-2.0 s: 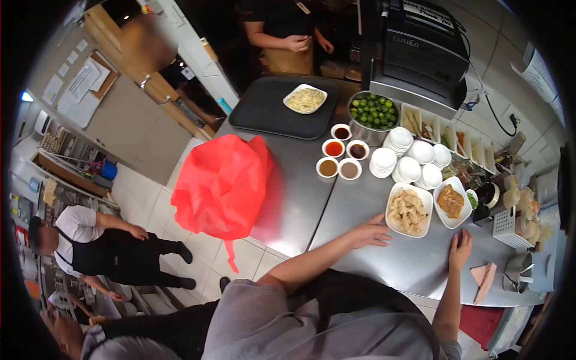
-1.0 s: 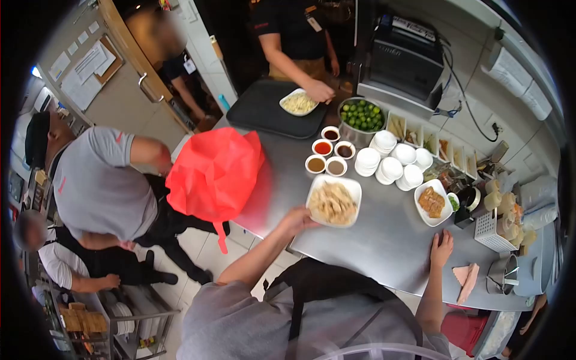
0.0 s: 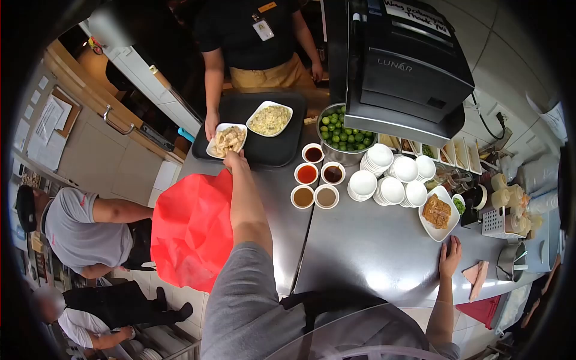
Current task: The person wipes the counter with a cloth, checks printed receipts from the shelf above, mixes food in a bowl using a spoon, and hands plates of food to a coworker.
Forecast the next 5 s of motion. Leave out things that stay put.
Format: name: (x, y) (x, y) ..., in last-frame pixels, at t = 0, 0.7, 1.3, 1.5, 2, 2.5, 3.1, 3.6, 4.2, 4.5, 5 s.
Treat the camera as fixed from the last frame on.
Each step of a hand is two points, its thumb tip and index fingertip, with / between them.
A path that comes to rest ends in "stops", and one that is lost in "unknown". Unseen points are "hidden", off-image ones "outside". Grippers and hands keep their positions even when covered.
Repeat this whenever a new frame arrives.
white plate of brown fried food: (438, 212) (438, 212) (420, 255) (378, 290) (275, 253) (281, 133) stops
left hand: (232, 149)/(227, 149) (376, 226)/(378, 223) (395, 255)/(397, 245) (343, 286)/(344, 275) (260, 250)/(260, 244) (270, 239)/(268, 233) (538, 211)/(548, 200) (538, 192)/(542, 192) unknown

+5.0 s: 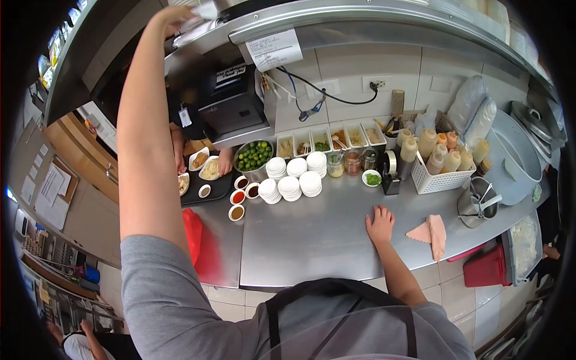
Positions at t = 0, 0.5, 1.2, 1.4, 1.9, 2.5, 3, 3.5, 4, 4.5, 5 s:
pink cloth: (430, 234) (430, 234) (430, 234) (430, 234) (430, 234) (450, 248) (330, 251) (328, 214) (255, 234) (380, 206) (390, 200)
white printed receipt: (203, 13) (195, 30) stops
left hand: (197, 16)/(199, 10) (143, 37)/(129, 24) outside outside (235, 92)/(231, 88) (224, 143)/(221, 132) (270, 255)/(272, 254) (260, 249)/(262, 247) (269, 241)/(270, 239) (232, 208)/(234, 207) (230, 164)/(229, 161)

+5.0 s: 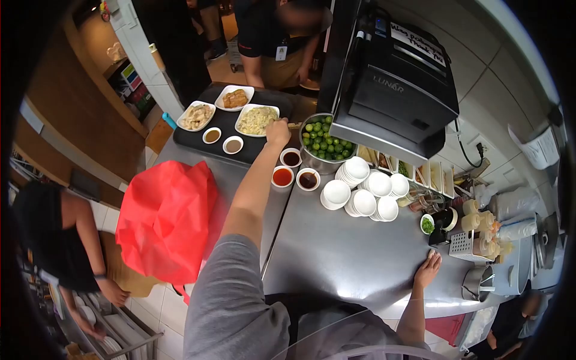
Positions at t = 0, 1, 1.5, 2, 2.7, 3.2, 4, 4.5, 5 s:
pink cloth: (432, 255) (441, 257) (354, 273) (450, 302) (407, 255) stops
small wooden clothespin: (293, 125) (264, 145) (315, 230) (283, 248) (301, 246) (303, 252) stops
left hand: (286, 128)/(286, 124) (264, 139)/(262, 131) (313, 229)/(315, 223) (276, 248)/(279, 244) (298, 252)/(297, 244) (298, 255)/(298, 248) (299, 255)/(299, 249) unknown
right hand: (430, 259)/(437, 253) (430, 259)/(438, 253) (345, 282)/(347, 269) (449, 298)/(454, 300) (439, 257)/(470, 239) unknown

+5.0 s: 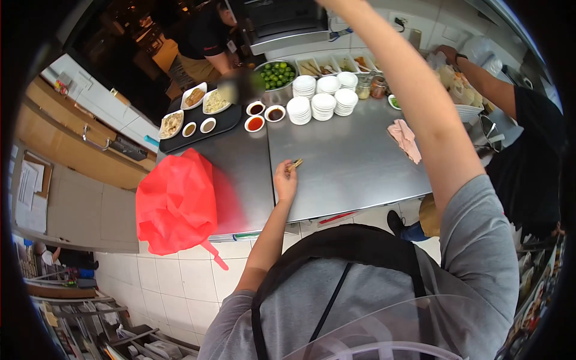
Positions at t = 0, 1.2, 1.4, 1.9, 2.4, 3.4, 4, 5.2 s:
small wooden clothespin: (295, 165) (401, 215) (408, 204) (412, 198) (414, 199) hidden hidden hidden
left hand: (293, 168)/(290, 161) (308, 270)/(303, 260) (268, 287)/(264, 279) (285, 282)/(283, 274) (283, 280)/(280, 271) (302, 291)/(300, 285) (274, 305)/(275, 307) (248, 313)/(248, 312)
right hand: outside (404, 220)/(405, 217) (411, 208)/(416, 199) (416, 202)/(421, 193) (417, 203)/(416, 202) (379, 237)/(380, 237) (329, 257)/(326, 249) (203, 147)/(201, 144)

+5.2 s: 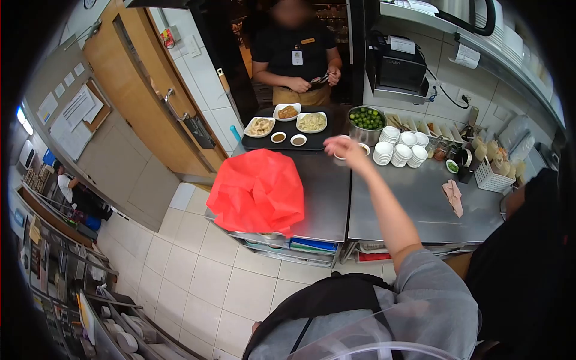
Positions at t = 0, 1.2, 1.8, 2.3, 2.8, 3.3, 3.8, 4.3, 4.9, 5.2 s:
white printed receipt: (402, 44) (402, 45) (399, 48) (336, 220) (387, 205) (477, 74) (484, 64) stops
white printed receipt: hidden hidden hidden hidden (336, 206) (392, 207) (419, 196) (453, 200) (475, 267) (495, 281)
left hand: (268, 323)/(266, 322) (275, 294)/(273, 290) (301, 266)/(303, 263) (307, 213)/(340, 210) (337, 204)/(346, 201) (395, 206)/(397, 204) (423, 194)/(423, 197) (448, 215)/(451, 213) (481, 252)/(482, 254) (494, 266)/(494, 268)
right hand: (330, 147)/(326, 144) (400, 52)/(415, 34) (406, 54)/(412, 42) (342, 216)/(333, 204) (396, 210)/(390, 198) (485, 83)/(486, 74) (492, 93)/(496, 84) (461, 213)/(467, 198) (477, 279)/(484, 270) (497, 289)/(500, 286)

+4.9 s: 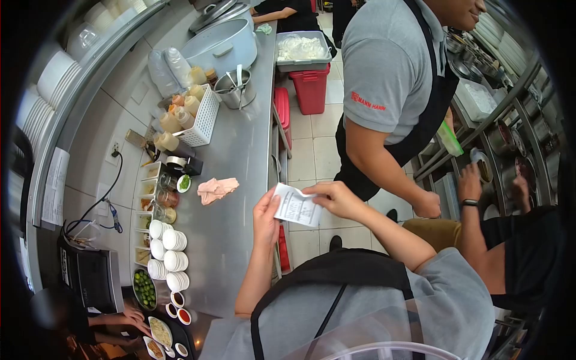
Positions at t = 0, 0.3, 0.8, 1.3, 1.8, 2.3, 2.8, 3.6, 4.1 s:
white printed receipt: (298, 205) (320, 157) (279, 126) (256, 124) (305, 101) (353, 66) (345, 43) (434, 44) (489, 16)
left hand: (278, 197)/(282, 187) (300, 161)/(303, 159) (260, 131)/(263, 132) (242, 126)/(243, 123) (296, 98)/(296, 97) (349, 58)/(349, 58) (342, 36)/(342, 37) (426, 40)/(429, 41) (396, 75)/(397, 78)
right hand: (315, 200)/(304, 190) (333, 154)/(329, 144) (301, 116)/(293, 114) (268, 126)/(262, 122) (302, 98)/(301, 96) (351, 62)/(352, 62) (360, 43)/(361, 41) (437, 44)/(436, 40) (488, 19)/(491, 17)

